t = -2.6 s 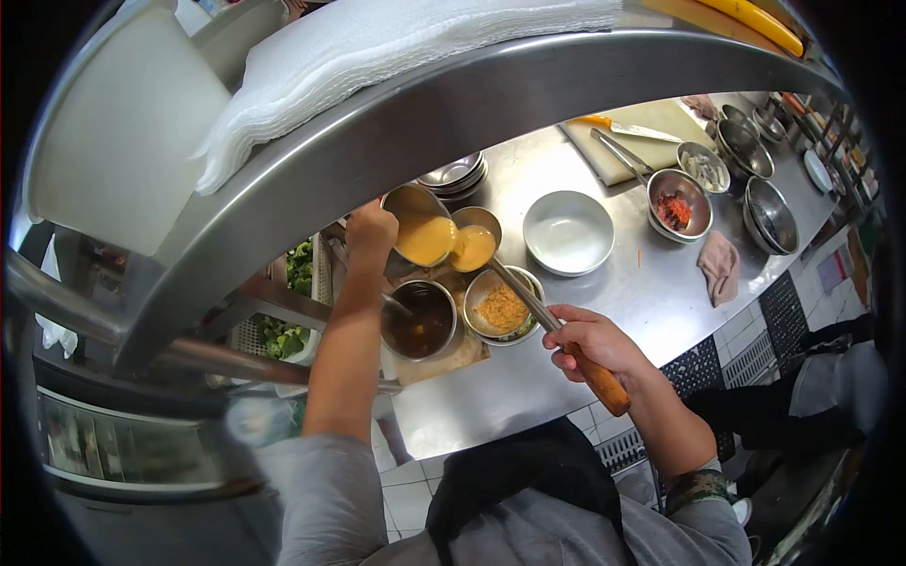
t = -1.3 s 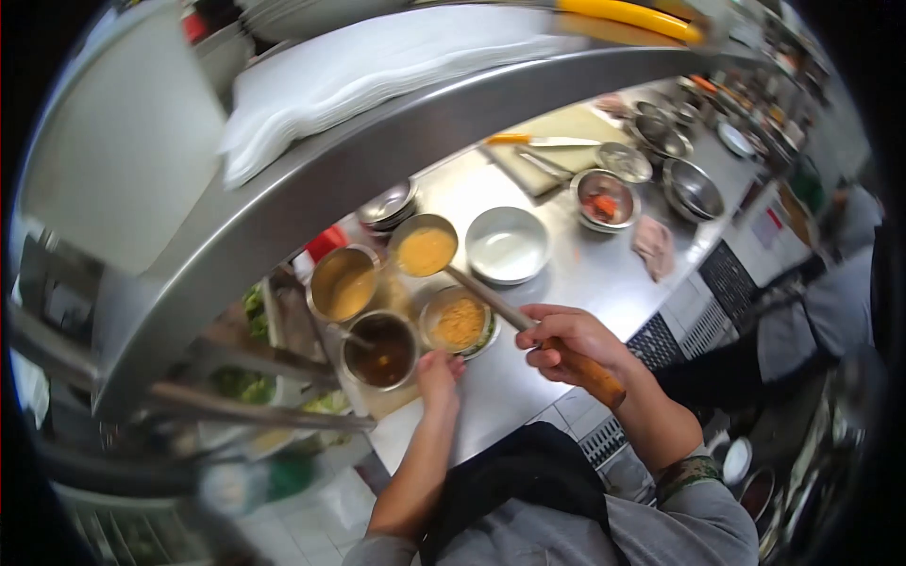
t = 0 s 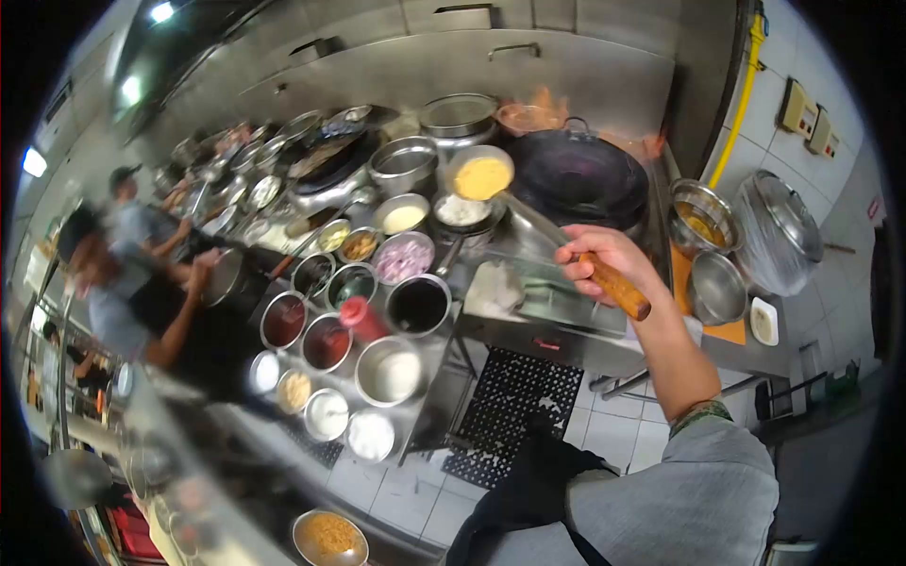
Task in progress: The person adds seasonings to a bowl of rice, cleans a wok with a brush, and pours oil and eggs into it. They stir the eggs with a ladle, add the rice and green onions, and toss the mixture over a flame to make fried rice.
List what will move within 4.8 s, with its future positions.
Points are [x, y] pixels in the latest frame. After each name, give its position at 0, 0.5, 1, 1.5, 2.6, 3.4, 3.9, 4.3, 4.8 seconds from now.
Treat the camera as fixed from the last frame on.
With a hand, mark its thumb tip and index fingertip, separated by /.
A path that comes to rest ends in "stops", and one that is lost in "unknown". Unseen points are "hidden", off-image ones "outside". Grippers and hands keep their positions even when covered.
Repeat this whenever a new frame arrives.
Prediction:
metal ladle with wooden handle: [538, 224] [620, 174] [613, 186] [607, 196] [606, 194] [607, 185] [641, 189] [666, 173] [638, 190]
small steel bowl for orange bits: [330, 539] [410, 392] [419, 335] [421, 311] [449, 312] [467, 278] [516, 182] [565, 137] [528, 139]
left hand: [351, 552]/[354, 555] [405, 424]/[403, 426] [402, 366]/[397, 371] [404, 343]/[403, 349] [425, 333]/[419, 340] [447, 298]/[442, 305] [503, 195]/[499, 201] [556, 147]/[553, 139] [518, 162]/[518, 162]
right hand: [587, 231]/[579, 216] [628, 201]/[626, 197] [632, 218]/[626, 204] [646, 235]/[639, 223] [628, 229]/[625, 219] [636, 225]/[635, 214] [684, 229]/[674, 213] [715, 224]/[705, 200] [670, 222]/[663, 208]

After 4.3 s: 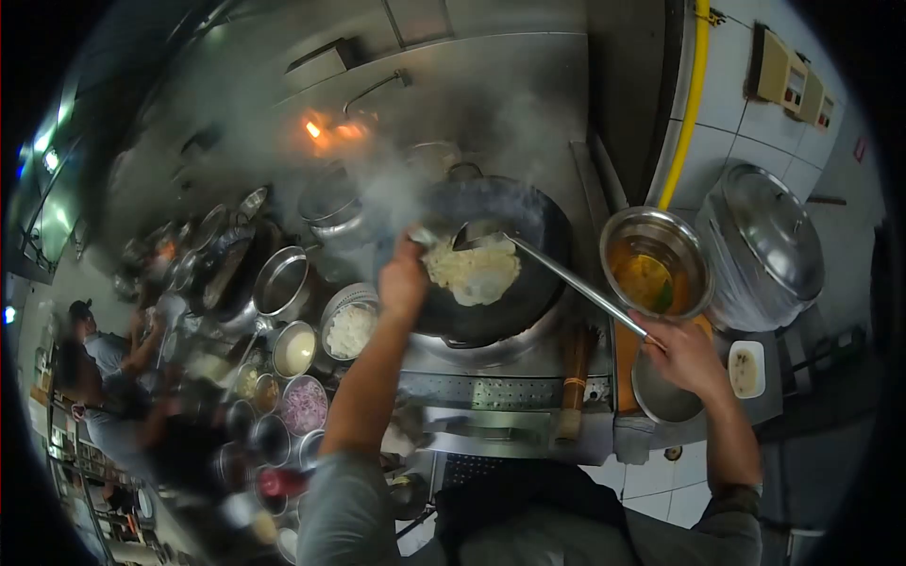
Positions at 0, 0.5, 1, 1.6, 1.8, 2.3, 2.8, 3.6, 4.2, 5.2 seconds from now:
metal ladle with wooden handle: [569, 277] [536, 294] [504, 260] [519, 275] [525, 280] [542, 297] [528, 281] [548, 294] [505, 292] [524, 286]
small steel bowl for orange bits: [422, 239] [363, 279] outside outside stops
steel bowl for white rice: [353, 330] [353, 330] [353, 330] [353, 330] [353, 330] [353, 330] [353, 330] [353, 330] [347, 334] [348, 289]
left hand: [410, 260]/[406, 247] [354, 319]/[357, 315] outside outside outside [432, 497]/[422, 478] [477, 365]/[460, 354] [446, 379]/[435, 376] [341, 358]/[337, 362] [322, 317]/[324, 324]
right hand: [653, 350]/[636, 314] [585, 339]/[576, 313] [572, 292]/[561, 268] [521, 354]/[512, 328] [518, 357]/[512, 332] [547, 330]/[544, 308] [610, 315]/[591, 290] [634, 355]/[622, 323] [569, 353]/[559, 321] [592, 340]/[581, 308]

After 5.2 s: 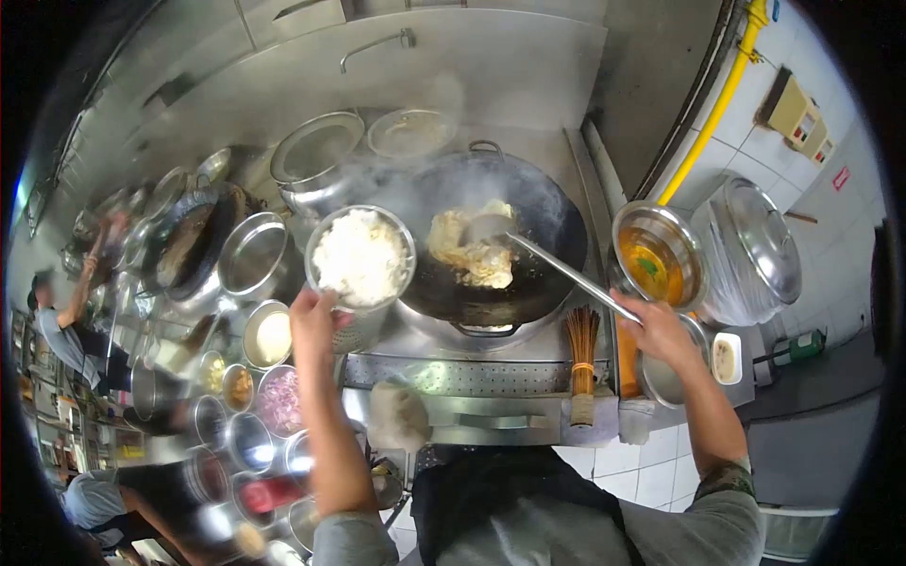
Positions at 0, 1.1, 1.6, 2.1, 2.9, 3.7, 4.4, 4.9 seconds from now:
metal ladle with wooden handle: [566, 269] [572, 267] [525, 320] hidden hidden [608, 128] [517, 183] [519, 202]
steel bowl for green onions: outside outside outside outside outside [464, 219] outside outside
steel bowl for white rice: [361, 259] [280, 326] outside outside stops
left hand: [331, 292]/[332, 301] [304, 383]/[309, 394] outside outside unknown
right hand: [632, 326]/[623, 295] [624, 297]/[609, 292] [568, 342]/[552, 323] [546, 323]/[531, 321] unknown

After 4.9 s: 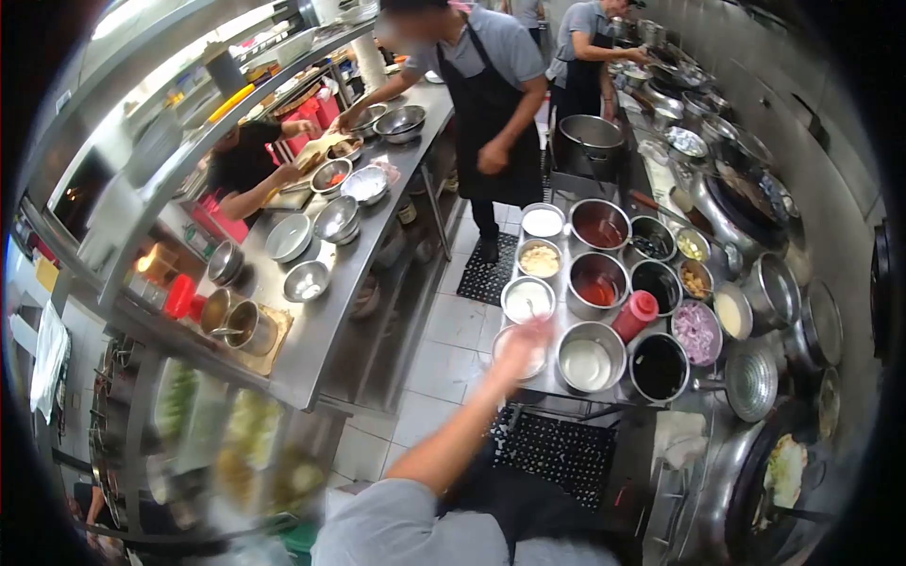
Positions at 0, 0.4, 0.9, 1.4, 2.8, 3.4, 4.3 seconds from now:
left hand: [546, 342]/[552, 327] [745, 537]/[755, 518] [725, 537]/[727, 530] [739, 519]/[741, 512] [759, 520]/[762, 513] [755, 514]/[760, 507] [723, 523]/[727, 513]

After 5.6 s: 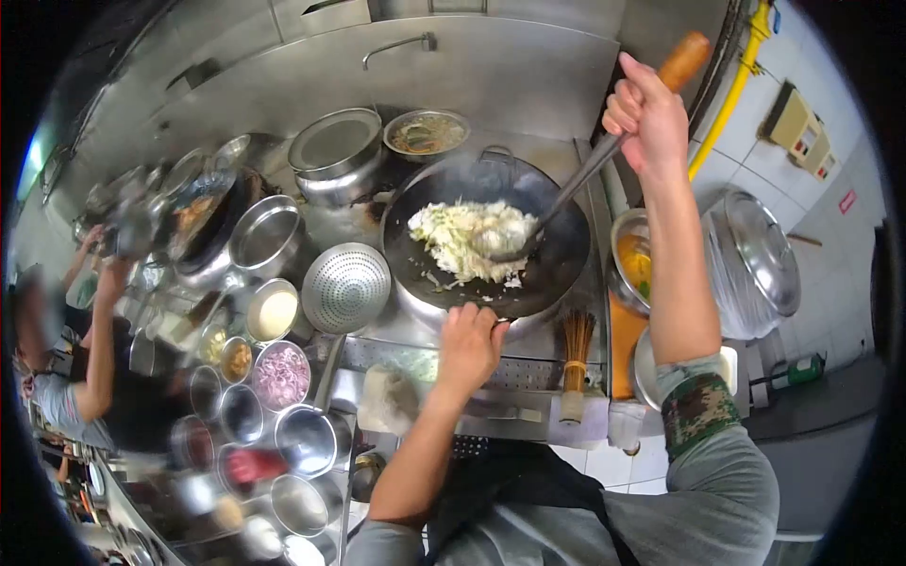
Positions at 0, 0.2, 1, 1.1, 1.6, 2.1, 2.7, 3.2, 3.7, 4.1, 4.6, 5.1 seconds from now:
metal ladle with wooden handle: [583, 173] [533, 178] [536, 188] [530, 180] [548, 201] [545, 200] [543, 160] [496, 150] [503, 184] [551, 159] [592, 224] [614, 199]
red squeeze bottle: [253, 464] [253, 464] [253, 464] [253, 464] [253, 464] [253, 464] [253, 464] [253, 466] [246, 466] [218, 440] [408, 256] [406, 263]
left hand: [503, 329]/[493, 321] [500, 392]/[497, 367] [470, 443]/[467, 429] [478, 393]/[468, 369] [503, 355]/[490, 354] [490, 376]/[477, 373] [431, 360]/[394, 324] [271, 459]/[242, 480] [256, 448]/[233, 459] [252, 431]/[204, 415] [441, 266]/[419, 235] [435, 263]/[407, 231]
right hand: [619, 64]/[637, 103] [542, 93]/[562, 118] [548, 84]/[570, 113] [551, 99]/[566, 124] [577, 96]/[587, 114] [562, 94]/[578, 119] [559, 73]/[575, 98] [490, 57]/[509, 79] [511, 108]/[523, 126] [580, 86]/[590, 113] [629, 165]/[636, 197] [666, 144]/[665, 159]

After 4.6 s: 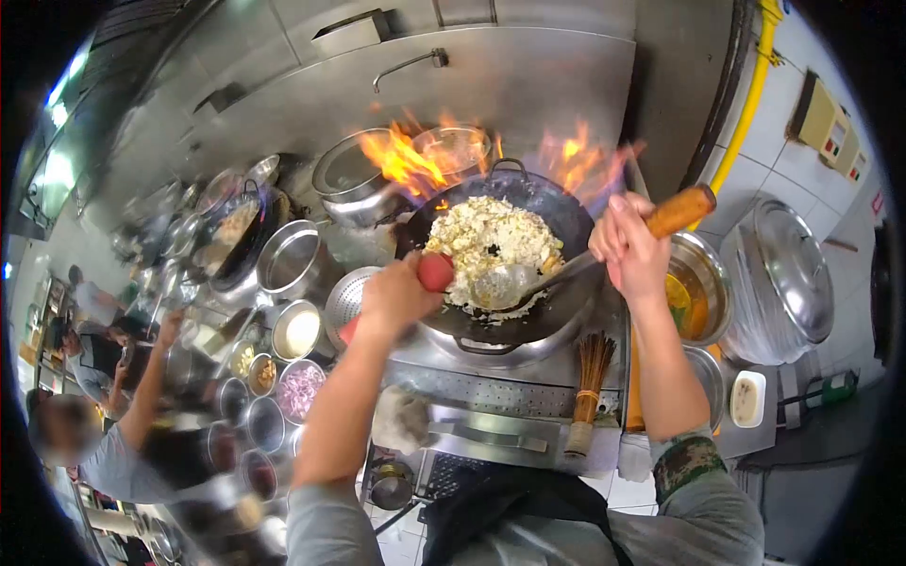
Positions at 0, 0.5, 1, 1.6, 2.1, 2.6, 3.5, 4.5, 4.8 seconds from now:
metal ladle with wooden handle: [578, 265] [611, 232] [536, 180] [545, 205] [530, 210] [506, 218] [510, 194] [534, 221] [515, 234]
large black wok: [495, 258] [495, 258] [495, 258] [495, 258] [493, 289] [500, 273] [497, 263] [503, 282] [502, 261]
red squeeze bottle: [408, 290] [409, 295] [235, 425] [270, 462] stops
left hand: [438, 301]/[417, 269] [434, 297]/[409, 263] [250, 427]/[214, 421] [280, 447]/[254, 461] [500, 393]/[487, 391] [485, 373]/[473, 372] [490, 367]/[478, 354] [489, 404]/[478, 402] [494, 368]/[485, 351]
right hand: [619, 196]/[631, 232] [670, 163]/[669, 182] [581, 111]/[573, 103] [548, 130]/[559, 120] [551, 82]/[567, 99] [495, 103]/[516, 123] [522, 94]/[541, 112] [529, 75]/[563, 111] [540, 115]/[558, 144]

